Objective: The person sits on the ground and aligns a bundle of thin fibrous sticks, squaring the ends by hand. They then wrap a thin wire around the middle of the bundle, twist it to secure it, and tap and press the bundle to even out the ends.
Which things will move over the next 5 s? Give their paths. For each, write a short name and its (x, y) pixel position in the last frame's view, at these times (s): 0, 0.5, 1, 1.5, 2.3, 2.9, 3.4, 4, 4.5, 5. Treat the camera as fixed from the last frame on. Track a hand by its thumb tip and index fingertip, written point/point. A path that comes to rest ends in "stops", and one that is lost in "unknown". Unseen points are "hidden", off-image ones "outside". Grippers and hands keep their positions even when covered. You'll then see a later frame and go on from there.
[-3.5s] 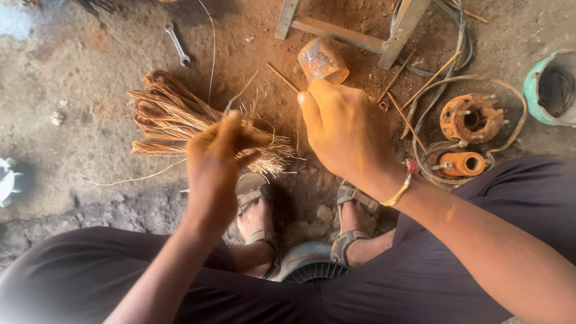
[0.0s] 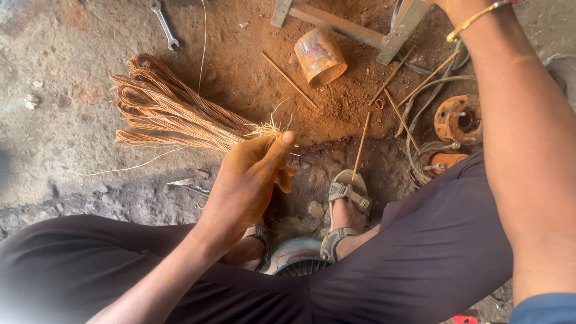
small bundle of copper wire strands: (270, 137) (281, 132) (275, 134) (273, 129) (274, 130) (319, 125) (319, 129) (302, 125) (293, 135) (307, 124)
loop of copper wire: hidden hidden hidden (370, 113) (356, 115) (345, 119) (336, 117) hidden hidden hidden
left hand: (287, 136)/(290, 170) (306, 138)/(303, 171) (282, 133)/(289, 169) (272, 109)/(282, 149) (283, 103)/(290, 135) (338, 138)/(346, 144) (333, 130)/(344, 152) (318, 132)/(327, 143) (305, 141)/(309, 153) (324, 131)/(325, 147)

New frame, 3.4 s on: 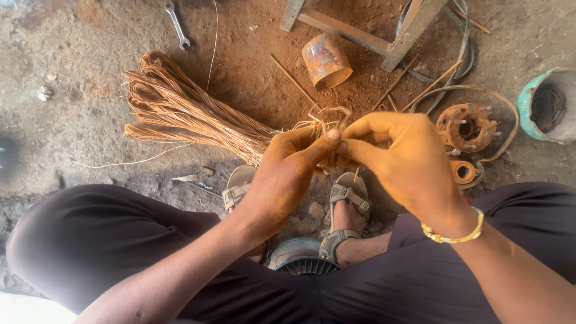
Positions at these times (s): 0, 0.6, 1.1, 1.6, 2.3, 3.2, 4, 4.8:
small bundle of copper wire strands: (324, 128) (308, 124) (299, 133) (312, 123) (331, 102) (313, 97) (324, 117) (324, 119)
loop of copper wire: hidden hidden hidden hidden hidden (391, 80) (346, 97) hidden
left hand: (338, 129)/(347, 152) (323, 131)/(331, 143) (310, 139)/(313, 152) (329, 130)/(329, 146) (353, 109)/(346, 118) (334, 89)/(330, 106) (342, 109)/(340, 131) (335, 121)/(342, 138)

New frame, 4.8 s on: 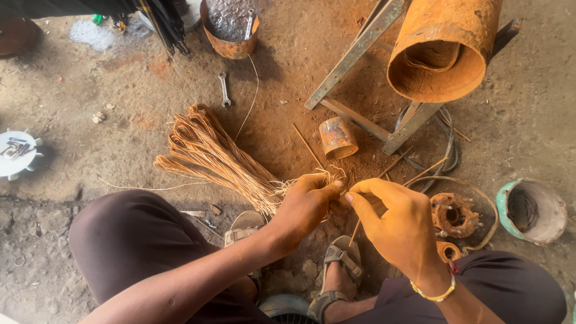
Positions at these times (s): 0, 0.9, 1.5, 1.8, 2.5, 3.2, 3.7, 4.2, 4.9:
small bundle of copper wire strands: (331, 180) (312, 193) (324, 194) (325, 193) (326, 194) (329, 156) (320, 150) (313, 152) (299, 159)
loop of copper wire: hidden hidden hidden hidden hidden hidden (414, 67) (413, 100) (405, 212)
left hand: (339, 183)/(343, 199) (356, 208)/(359, 219) (388, 201)/(378, 216) (390, 199)/(381, 205) (369, 213)/(355, 234) (337, 149)/(339, 173) (323, 136)/(325, 166) (314, 139)/(319, 165) (296, 136)/(303, 158)
right hand: (352, 195)/(357, 191) (356, 192)/(359, 190) (384, 181)/(391, 176) (387, 177)/(393, 170) (380, 170)/(384, 165) (406, 79)/(409, 68) (403, 82)/(416, 80) (376, 129)/(379, 138) (343, 267)/(346, 285)

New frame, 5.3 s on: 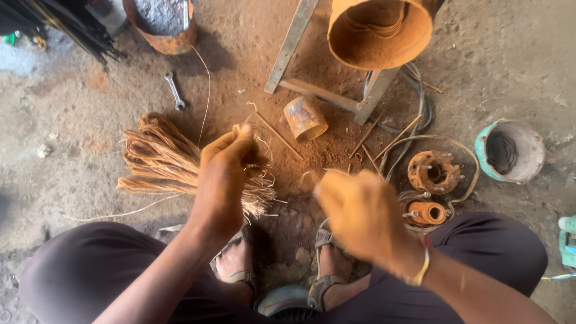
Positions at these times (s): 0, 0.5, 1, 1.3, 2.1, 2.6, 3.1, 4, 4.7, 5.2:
small bundle of copper wire strands: (254, 148) (305, 157) (301, 155) (306, 159) (298, 152) (299, 149) (292, 151) (287, 156) (279, 156) (282, 152)
loop of copper wire: (328, 174) (328, 150) (315, 149) (317, 153) (335, 143) (311, 144) hidden hidden hidden hidden
loop of copper wire: hidden hidden hidden hidden hidden hidden hidden (367, 47) (309, 153) (287, 184)
left hand: (247, 126)/(256, 151) (317, 160)/(320, 175) (324, 162)/(333, 170) (322, 164)/(331, 168) (302, 155)/(311, 165) (309, 151)/(322, 161) (299, 148)/(310, 168) (289, 151)/(298, 172) (283, 143)/(287, 167) (283, 142)/(291, 167)
right hand: (318, 187)/(334, 199) (340, 157)/(325, 162) (336, 166)/(324, 160) (330, 179)/(322, 161) (344, 162)/(345, 143) (319, 175)/(321, 150) (361, 96)/(358, 80) (342, 74)/(362, 92) (295, 185)/(311, 197) (289, 212)/(284, 194)

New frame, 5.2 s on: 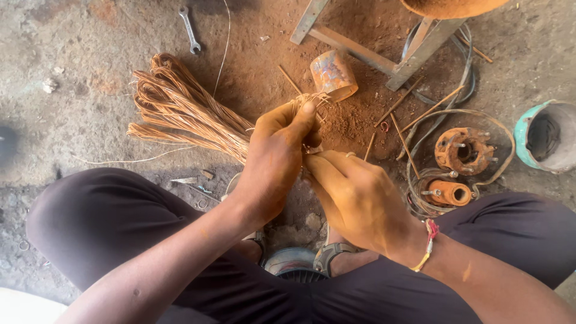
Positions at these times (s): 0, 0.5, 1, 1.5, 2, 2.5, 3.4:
small bundle of copper wire strands: (311, 115) (312, 114) (308, 108) (323, 116) (316, 116) (317, 135) (277, 98)
loop of copper wire: (312, 151) (312, 143) (299, 51) hidden hidden hidden hidden
left hand: (313, 103)/(318, 133) (310, 97)/(332, 111) (299, 95)/(317, 114) (316, 109)/(329, 138) (307, 106)/(327, 138) (310, 109)/(308, 150) (257, 84)/(256, 132)
right hand: (312, 181)/(308, 162) (320, 155)/(324, 141) (302, 147)/(322, 146) (293, 169)/(326, 64) (297, 134)/(312, 96) (290, 135)/(311, 111) (333, 159)/(330, 119)

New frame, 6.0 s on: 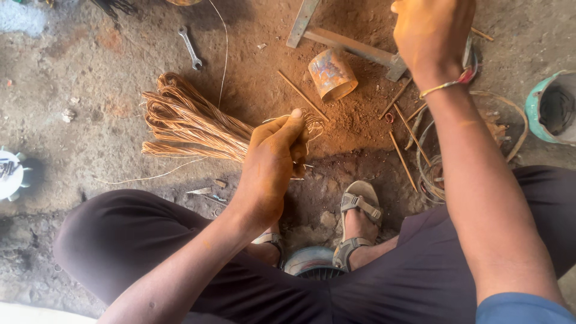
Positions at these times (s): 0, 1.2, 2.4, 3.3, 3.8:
small bundle of copper wire strands: (308, 128) (265, 92) (336, 120) (329, 107) (346, 114)
loop of copper wire: hidden (335, 200) (361, 101) hidden hidden
left hand: (297, 111)/(298, 146) (236, 60)/(240, 101) (350, 112)/(366, 128) (331, 100)/(344, 123) (362, 133)/(364, 116)
right hand: outside/(405, 5) (309, 251)/(308, 235) (366, 157)/(363, 110) (380, 83)/(392, 59) (382, 35)/outside

